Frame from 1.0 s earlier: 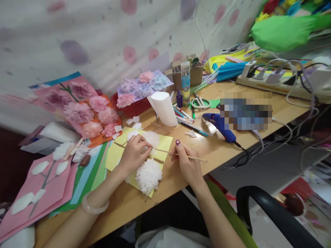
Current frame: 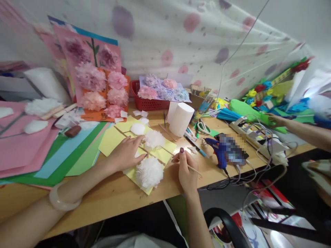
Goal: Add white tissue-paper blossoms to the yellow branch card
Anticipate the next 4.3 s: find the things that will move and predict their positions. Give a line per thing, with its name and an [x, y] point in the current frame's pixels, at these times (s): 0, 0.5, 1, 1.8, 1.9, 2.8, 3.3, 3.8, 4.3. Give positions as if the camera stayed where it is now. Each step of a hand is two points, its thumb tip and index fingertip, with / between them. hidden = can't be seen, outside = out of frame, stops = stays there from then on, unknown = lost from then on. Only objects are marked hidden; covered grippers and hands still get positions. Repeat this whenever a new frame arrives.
thin wooden stick: [184, 164] [183, 163] [183, 162] [192, 164] stops
left hand: [144, 154]/[145, 137] [145, 154]/[146, 138] [143, 153]/[145, 138] [94, 117]/[98, 115] [74, 105]/[79, 108] [82, 130]/[87, 131] [89, 130]/[90, 133] [94, 126]/[93, 124] [86, 124]/[86, 116]
right hand: [182, 150]/[174, 161] [180, 150]/[173, 161] [182, 150]/[174, 160] [190, 151]/[183, 160] [190, 151]/[184, 160] stops

